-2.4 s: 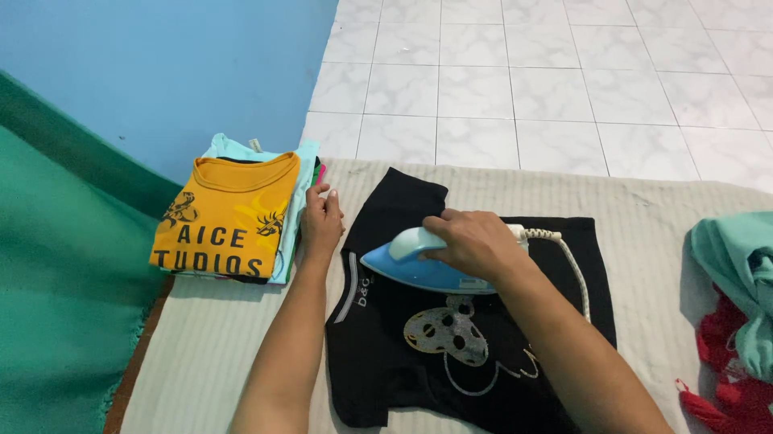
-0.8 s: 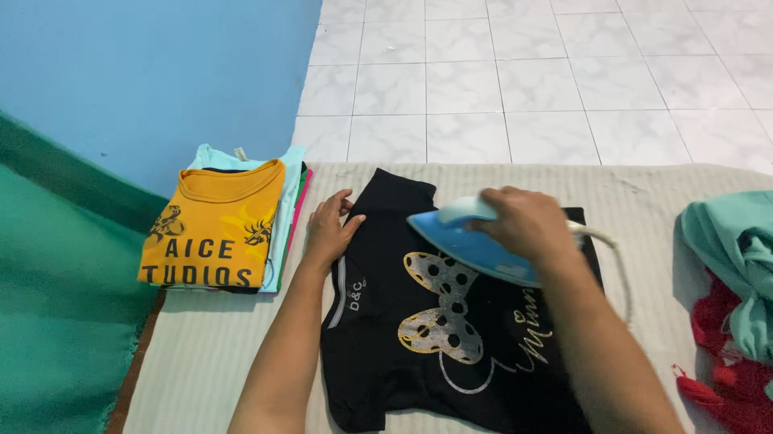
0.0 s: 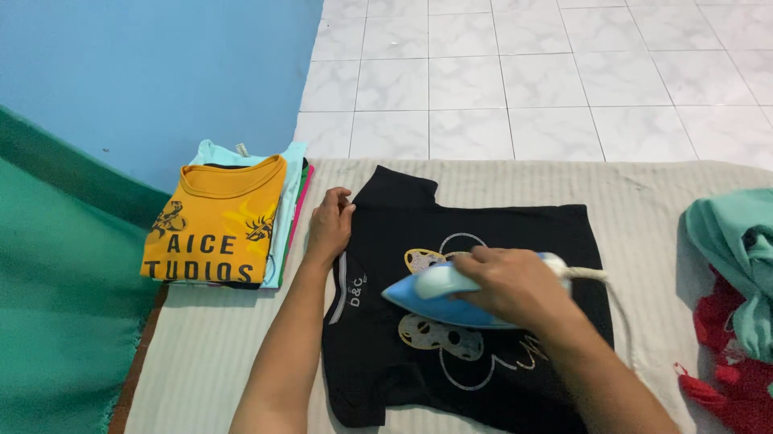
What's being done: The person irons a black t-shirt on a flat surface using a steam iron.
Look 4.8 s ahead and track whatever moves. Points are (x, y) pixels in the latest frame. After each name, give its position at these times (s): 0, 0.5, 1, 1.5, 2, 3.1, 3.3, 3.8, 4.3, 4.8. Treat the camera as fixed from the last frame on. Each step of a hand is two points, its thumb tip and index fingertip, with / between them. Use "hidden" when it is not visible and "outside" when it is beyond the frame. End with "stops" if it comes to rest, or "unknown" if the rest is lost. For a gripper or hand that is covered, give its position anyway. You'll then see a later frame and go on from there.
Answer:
blue and white steam iron: (465, 295) (472, 314) (511, 279) (621, 249) (484, 237) (408, 211) (428, 206) (421, 203) (413, 209) (413, 228)
right hand: (454, 298)/(449, 260) (487, 328)/(466, 292) (496, 269)/(515, 253) (626, 235)/(651, 201) (471, 229)/(482, 200) (394, 187)/(413, 176) (415, 184)/(436, 171) (411, 182)/(431, 169) (396, 193)/(415, 175) (397, 210)/(414, 190)

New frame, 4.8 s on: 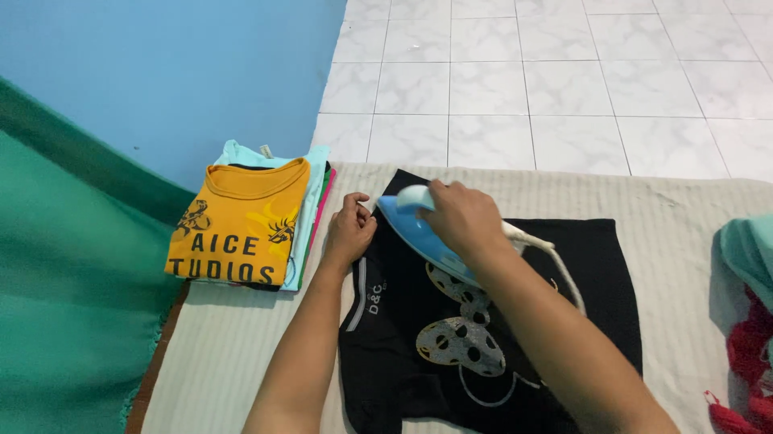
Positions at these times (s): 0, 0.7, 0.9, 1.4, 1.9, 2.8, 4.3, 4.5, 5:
blue and white steam iron: (435, 235) (522, 284) (586, 271) (621, 303) (674, 268) (713, 285) (698, 273) (627, 283) (492, 298)
black Minnie t-shirt: (481, 323) (481, 323) (481, 323) (481, 323) (481, 323) (484, 271) stops
left hand: (372, 218)/(365, 199) (372, 217)/(366, 199) (371, 218)/(365, 200) (378, 219)/(366, 202) (380, 222)/(368, 203) (389, 190)/(369, 166) (361, 298)/(355, 248) (364, 284)/(354, 244) (356, 281)/(363, 253)
right hand: (417, 216)/(435, 196) (508, 276)/(519, 250) (575, 254)/(589, 232) (622, 293)/(639, 260) (662, 232)/(697, 219) (557, 207)/(568, 187) (721, 262)/(761, 235) (644, 273)/(690, 240) (479, 296)/(494, 267)

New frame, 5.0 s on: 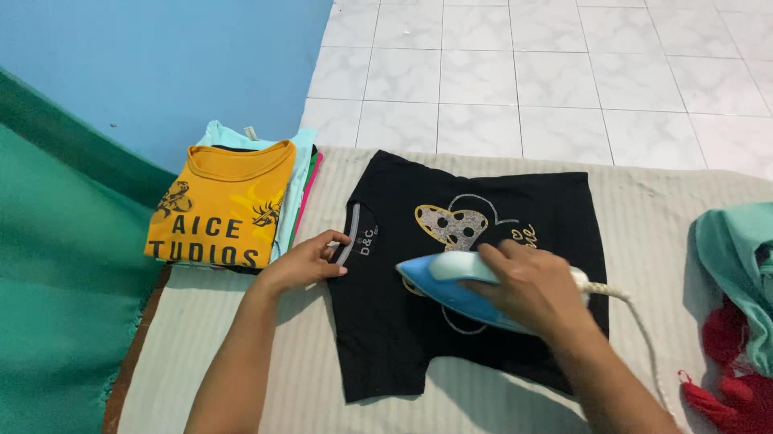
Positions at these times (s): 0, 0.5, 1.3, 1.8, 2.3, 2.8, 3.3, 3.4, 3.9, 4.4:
blue and white steam iron: (477, 289) (428, 298) (415, 317) (431, 322) (471, 323) (562, 347) (569, 347) (595, 331) (619, 253) (591, 351)
left hand: (343, 271)/(351, 245) (348, 258)/(353, 242) (346, 252)/(351, 241) (345, 251)/(351, 240) (345, 248)/(351, 240) (357, 242)/(354, 219) (458, 287)/(458, 247) stops
right hand: (464, 287)/(480, 259) (409, 307)/(427, 279) (409, 341)/(410, 304) (415, 332)/(432, 299) (455, 322)/(473, 298) (562, 352)/(582, 322) (569, 349)/(585, 316) (592, 328)/(618, 300) (597, 223)/(639, 218) (605, 366)/(611, 332)

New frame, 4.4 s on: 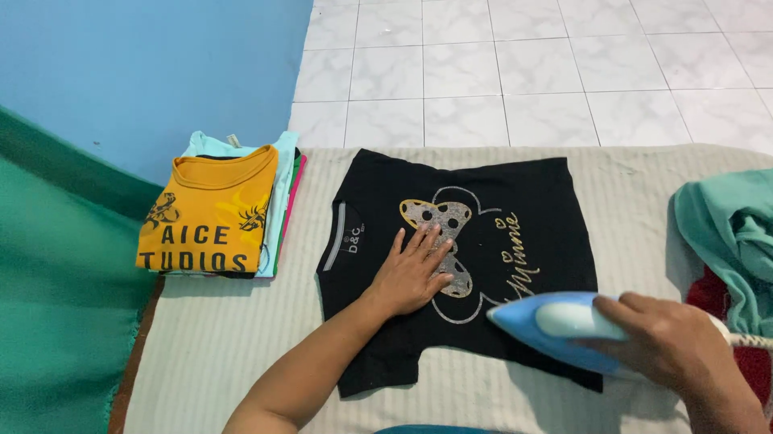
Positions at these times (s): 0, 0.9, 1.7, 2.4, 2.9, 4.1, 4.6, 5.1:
blue and white steam iron: (580, 332) (465, 311) (629, 281) (678, 283) (678, 283) (675, 266) (441, 320) (392, 301)
black Minnie t-shirt: (461, 259) (461, 259) (461, 259) (459, 262) (468, 234) stops
left hand: (450, 278)/(448, 241) (346, 257)/(322, 236) (352, 235)/(333, 225) (369, 201)/(367, 191) (373, 184)/(361, 158) (358, 208)/(350, 190) (356, 211)/(352, 198) (356, 212)/(353, 202)
right hand: (595, 346)/(600, 312) (450, 324)/(457, 286) (627, 254)/(678, 245) (547, 199)/(567, 187) (585, 169)/(617, 149) (674, 248)/(699, 239) (425, 321)/(428, 280) (358, 311)/(365, 273)

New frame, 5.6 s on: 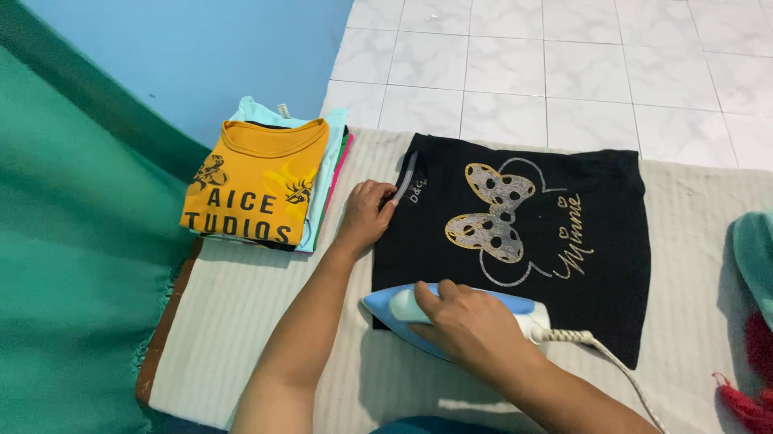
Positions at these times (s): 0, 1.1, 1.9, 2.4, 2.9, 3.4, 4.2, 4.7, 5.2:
blue and white steam iron: (447, 319) (441, 299) (460, 297) (469, 314) (586, 316) (703, 320) outside stops
black Minnie t-shirt: (513, 235) (513, 235) (513, 235) (513, 235) (513, 235) (513, 235) (514, 236) (529, 230) (507, 317)
left hand: (394, 201)/(393, 191) (394, 202)/(393, 191) (395, 201)/(395, 191) (395, 202)/(395, 192) (396, 202)/(395, 192) (395, 202)/(395, 193) (405, 235)/(377, 205) (405, 212)/(401, 177) (312, 140)/(290, 135)
right hand: (415, 331)/(421, 289) (405, 304)/(418, 267) (416, 301)/(428, 266) (421, 323)/(433, 287) (528, 299)/(546, 271) (675, 291)/(726, 280) (615, 364)/(620, 335) (685, 310)/(684, 296) outside

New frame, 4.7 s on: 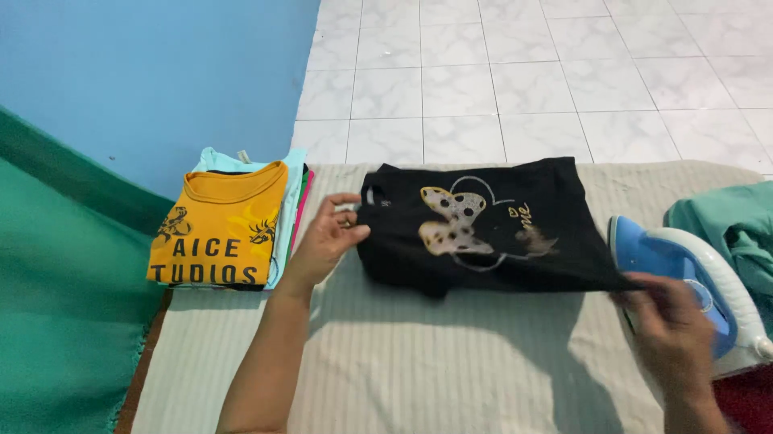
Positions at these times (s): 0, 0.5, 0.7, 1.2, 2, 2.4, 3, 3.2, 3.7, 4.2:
black Minnie t-shirt: (483, 235) (459, 321) (467, 274) (444, 244) (454, 314) (455, 181) (458, 278) stops
left hand: (366, 232)/(359, 199) (254, 179)/(233, 176) (317, 143)/(316, 136) (344, 277)/(310, 270) (272, 199)/(241, 154) (274, 144)/(233, 100) (352, 332)/(342, 296) (440, 294)/(439, 250) (415, 253)/(406, 218) (366, 200)/(355, 191)
right hand: (634, 293)/(632, 280) (751, 236)/(743, 229) (633, 173)/(651, 158) (509, 330)/(539, 318) (688, 249)/(710, 234) (742, 199)/(746, 187) (582, 340)/(602, 327) (460, 317)/(460, 272) (459, 275)/(461, 241) (490, 213)/(497, 195)

